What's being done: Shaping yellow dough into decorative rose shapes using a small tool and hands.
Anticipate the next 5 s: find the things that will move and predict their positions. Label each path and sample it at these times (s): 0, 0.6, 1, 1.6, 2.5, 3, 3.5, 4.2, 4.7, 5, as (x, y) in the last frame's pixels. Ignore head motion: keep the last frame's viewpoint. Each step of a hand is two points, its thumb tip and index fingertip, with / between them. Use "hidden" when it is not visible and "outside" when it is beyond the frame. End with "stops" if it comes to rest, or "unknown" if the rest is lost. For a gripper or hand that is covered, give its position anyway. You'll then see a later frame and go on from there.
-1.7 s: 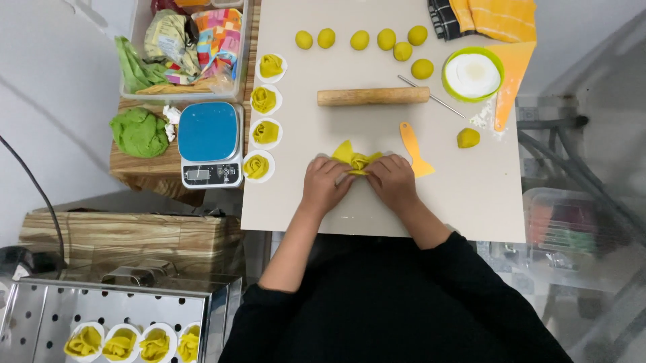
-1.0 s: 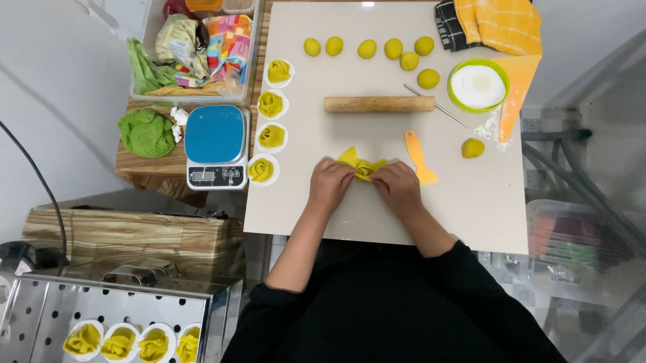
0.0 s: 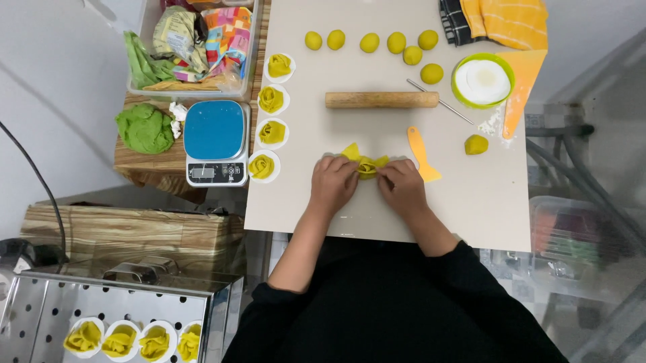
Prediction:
right hand: (380, 173)/(378, 172) (382, 176)/(379, 175) (386, 174)/(380, 173) (386, 174)/(376, 163) (386, 173)/(375, 166) (391, 172)/(381, 164) (391, 169)/(385, 159) (380, 176)/(379, 162) stops

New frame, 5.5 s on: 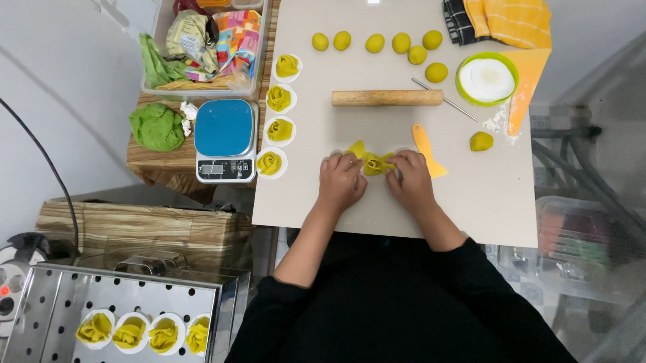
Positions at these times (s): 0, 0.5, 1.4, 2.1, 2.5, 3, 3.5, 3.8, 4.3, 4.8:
right hand: (390, 167)/(387, 160) (390, 167)/(387, 161) (396, 166)/(390, 155) (398, 164)/(396, 150) (395, 164)/(392, 153) (399, 163)/(394, 153) (398, 163)/(394, 153) (397, 164)/(394, 153) (411, 154)/(410, 140) (452, 106)/(458, 100)

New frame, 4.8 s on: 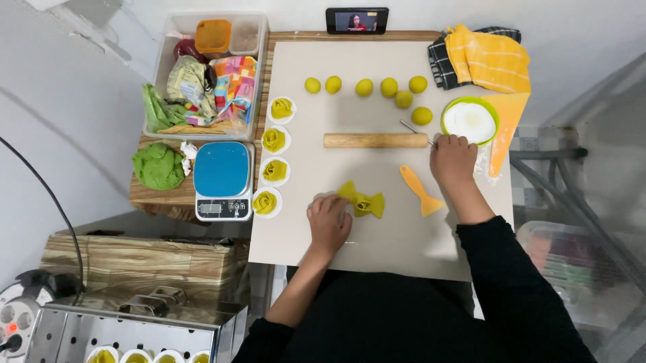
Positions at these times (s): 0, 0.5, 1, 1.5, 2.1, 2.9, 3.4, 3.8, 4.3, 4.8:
thin metal rod: (424, 136) (432, 133) (386, 202) (384, 210) (382, 208) (381, 205) (388, 201) (387, 200) (399, 197) (378, 213)
left hand: (345, 212)/(347, 202) (346, 212)/(348, 201) (338, 208)/(342, 214) (369, 192)/(372, 190) (371, 196)/(370, 192) (369, 192)/(370, 190) (377, 187)/(374, 184) (381, 184)/(375, 182) (347, 206)/(348, 203) (392, 264)/(381, 229)
right hand: (436, 152)/(442, 146) (438, 150)/(446, 150) (395, 217)/(395, 210) (394, 222)/(394, 221) (396, 222)/(397, 224) (396, 217)/(400, 221) (403, 210)/(407, 216) (396, 213)/(403, 212) (410, 196)/(406, 199) (379, 204)/(383, 204)

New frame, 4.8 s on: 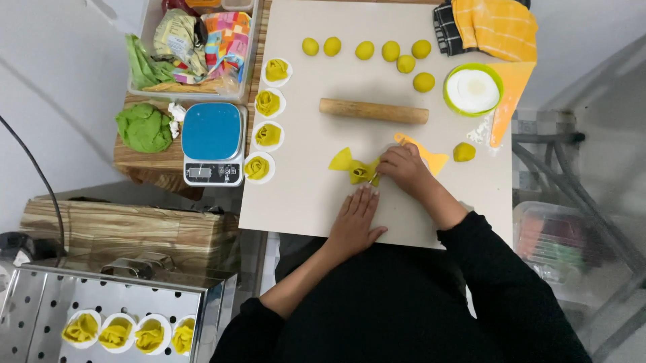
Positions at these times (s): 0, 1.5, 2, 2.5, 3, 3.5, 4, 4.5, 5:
thin metal rod: (376, 176) (387, 174) (379, 180) (392, 177) (398, 174) (398, 176) (402, 182) (416, 157) (416, 157)
small orange plastic spatula: (422, 152) (422, 152) (422, 152) (422, 152) (422, 152) (422, 152) (425, 140) (427, 127) (427, 127)
left hand: (388, 228)/(377, 193) (396, 237)/(376, 199) (395, 226)/(374, 190) (399, 229)/(381, 192) (400, 229)/(383, 192) (400, 228)/(383, 193) (381, 207)/(384, 199) (341, 148)/(341, 138) (350, 140)/(357, 135)
right hand: (377, 168)/(380, 168) (394, 192)/(383, 173) (387, 187)/(378, 167) (396, 196)/(388, 176) (396, 202)/(388, 180) (396, 197)/(389, 180) (411, 171)/(402, 173) (379, 164)/(377, 157) (383, 165)/(379, 162)

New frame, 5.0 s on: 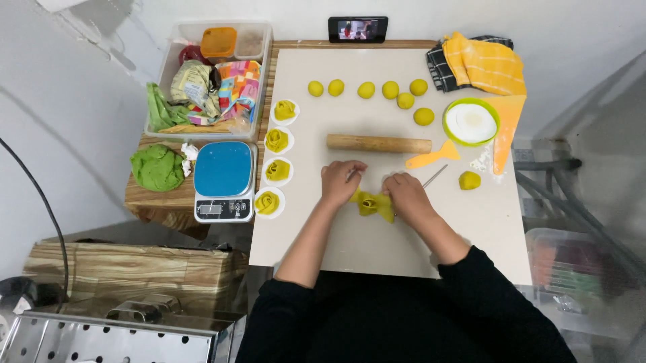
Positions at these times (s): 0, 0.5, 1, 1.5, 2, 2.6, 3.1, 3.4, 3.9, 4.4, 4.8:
left hand: (358, 171)/(365, 167) (379, 195)/(381, 192) (383, 193)/(379, 191) (374, 190)/(375, 190) (373, 190)/(369, 193) (371, 190)/(367, 191) (364, 190)/(365, 192) (363, 191)/(365, 193) (349, 196)/(363, 189) (347, 209)/(357, 187) (355, 210)/(365, 193)
right hand: (391, 195)/(388, 192) (382, 190)/(386, 187) (386, 215)/(385, 195) (378, 219)/(386, 197) (372, 217)/(380, 195) (369, 214)/(382, 197) (369, 215)/(383, 201) (370, 215)/(383, 202) (376, 212)/(386, 201) (383, 206)/(382, 199) (374, 200)/(379, 200)

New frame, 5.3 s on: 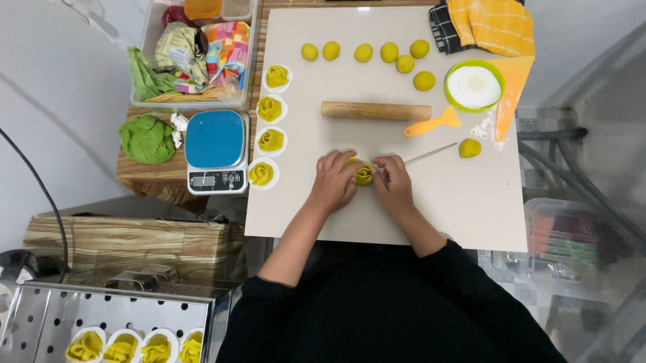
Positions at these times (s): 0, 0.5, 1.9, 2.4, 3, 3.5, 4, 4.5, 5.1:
thin metal rod: (425, 155) (425, 155) (425, 155) (425, 155) (397, 148) (393, 152) (345, 164) (346, 167) (343, 160)
left hand: (352, 180)/(363, 165) (353, 181)/(366, 163) (341, 174)/(347, 152) (343, 176)/(339, 160) (337, 163)/(340, 157) (337, 165)/(339, 158) (330, 172)/(332, 161) (336, 177)/(336, 178) (334, 171)/(330, 178)
right hand: (374, 168)/(373, 162) (374, 167)/(371, 162) (379, 164)/(376, 161) (356, 148)/(350, 147) (414, 154)/(419, 153) (400, 155)/(404, 156) (363, 149)/(363, 149) (362, 153)/(365, 150) (356, 150)/(360, 146)

